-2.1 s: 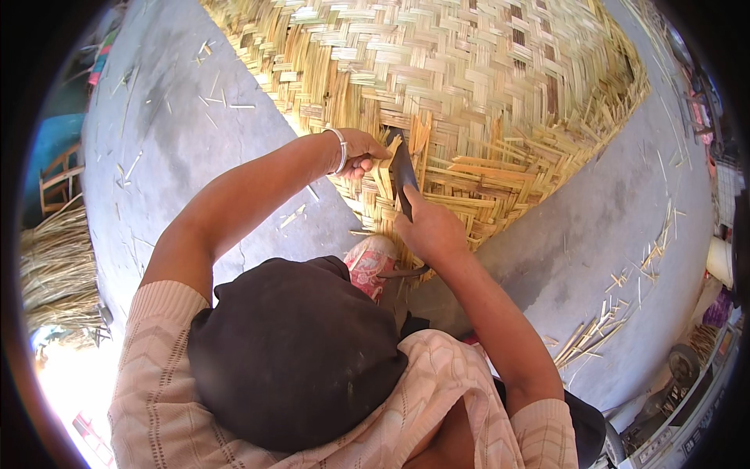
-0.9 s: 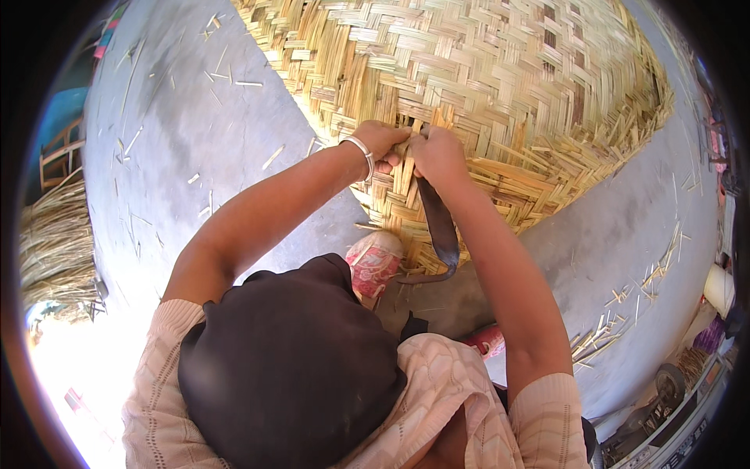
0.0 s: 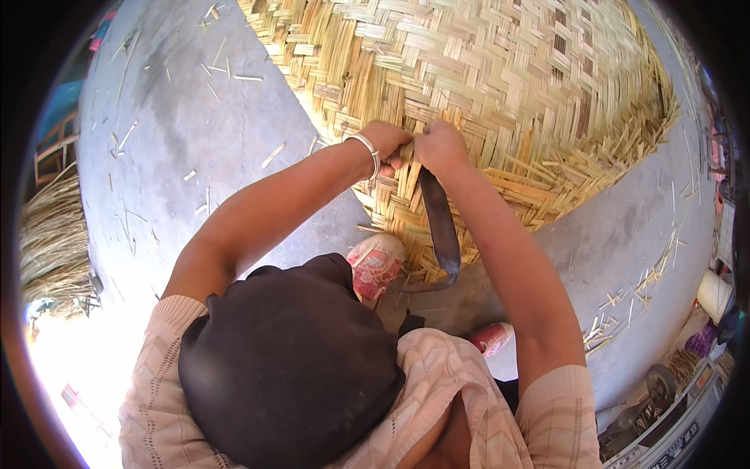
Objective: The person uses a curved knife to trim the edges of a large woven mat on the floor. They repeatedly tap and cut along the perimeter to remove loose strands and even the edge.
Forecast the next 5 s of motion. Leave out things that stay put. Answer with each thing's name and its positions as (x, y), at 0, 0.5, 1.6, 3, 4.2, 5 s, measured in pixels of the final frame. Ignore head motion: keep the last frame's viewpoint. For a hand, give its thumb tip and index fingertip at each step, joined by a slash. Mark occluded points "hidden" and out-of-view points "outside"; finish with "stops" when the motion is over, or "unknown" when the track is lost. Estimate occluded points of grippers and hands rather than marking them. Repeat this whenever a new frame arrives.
long dark curved knife with hooked handle: (438, 213) (440, 214) (483, 246) (452, 225) (442, 209) (497, 277)
left hand: (412, 136)/(410, 150) (415, 126)/(412, 144) (416, 149)/(393, 142) (429, 155)/(420, 165) (426, 170)/(400, 159) (451, 141)/(434, 138)
right hand: (420, 138)/(424, 140) (419, 129)/(428, 132) (494, 295)/(490, 255) (450, 250)/(451, 222) (436, 238)/(441, 207) (501, 314)/(502, 278)

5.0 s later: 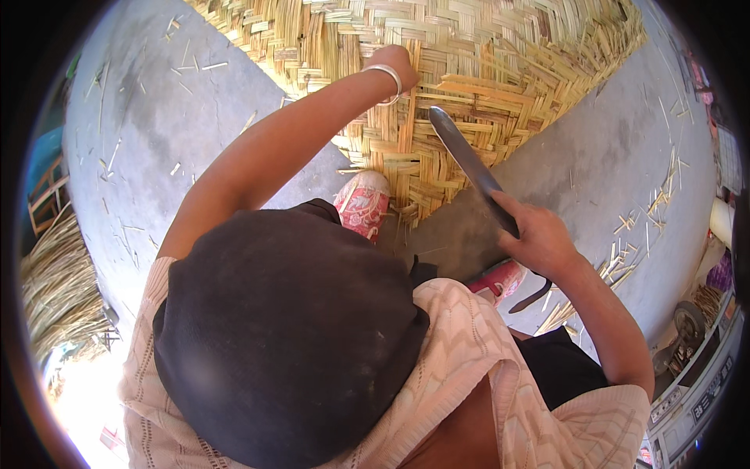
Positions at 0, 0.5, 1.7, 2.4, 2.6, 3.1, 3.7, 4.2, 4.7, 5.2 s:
long dark curved knife with hooked handle: (492, 195) (495, 193) (488, 195) (474, 195) (458, 202) (441, 170) (443, 168) (420, 157) (423, 147) (422, 145)
left hand: (416, 77)/(400, 79) (419, 75)/(408, 75) (417, 91)/(406, 89) (409, 105)/(400, 111) (407, 106)/(400, 112) (401, 103)/(395, 116) (400, 105)/(392, 117) (405, 99)/(401, 108) (402, 91)/(403, 110) (404, 128)/(404, 141)
right hand: (506, 234)/(498, 195) (513, 235)/(505, 195) (507, 238)/(499, 198) (482, 233)/(474, 200) (474, 247)/(462, 209) (449, 200)/(450, 168) (450, 199)/(447, 171) (414, 188)/(422, 156) (416, 174)/(421, 139) (415, 175)/(420, 138)

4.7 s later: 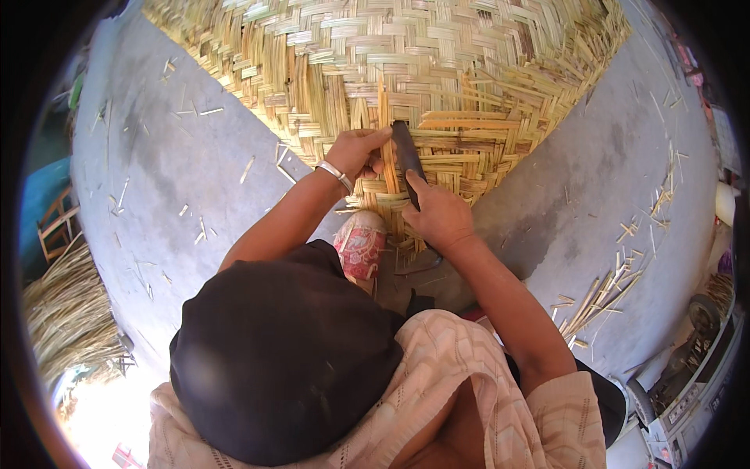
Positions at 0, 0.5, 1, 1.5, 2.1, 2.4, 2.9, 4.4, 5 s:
long dark curved knife with hooked handle: (415, 182) (414, 180) (416, 180) (469, 214) (383, 114) (391, 153) (435, 120) (560, 39) (552, 47)
left hand: (389, 129)/(393, 147) (394, 166)/(395, 179) (401, 129)/(400, 146) (393, 152)/(376, 151) (368, 199)/(358, 201) (371, 196)/(361, 198) (369, 194)/(354, 193) (474, 131)/(495, 101) (468, 131)/(489, 107)
right hand: (410, 209)/(412, 173) (409, 210)/(411, 173) (411, 210)/(413, 173) (486, 263)/(475, 221) (409, 179)/(397, 131) (403, 191)/(392, 151) (476, 177)/(460, 125) (546, 66)/(554, 47) (544, 72)/(552, 50)

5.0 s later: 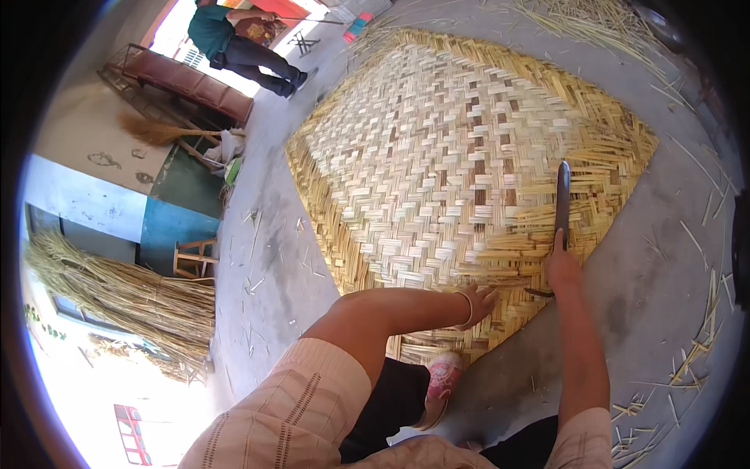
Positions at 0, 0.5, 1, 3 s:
long dark curved knife with hooked handle: (561, 227) (564, 232) (570, 243) (554, 142)
left hand: (464, 326)/(492, 304) (440, 231)/(431, 218) (434, 233)/(419, 217) (436, 233)/(420, 219)
right hand: (552, 258)/(563, 230) (551, 268)/(566, 237) (556, 277)/(572, 246) (574, 156)/(557, 140)

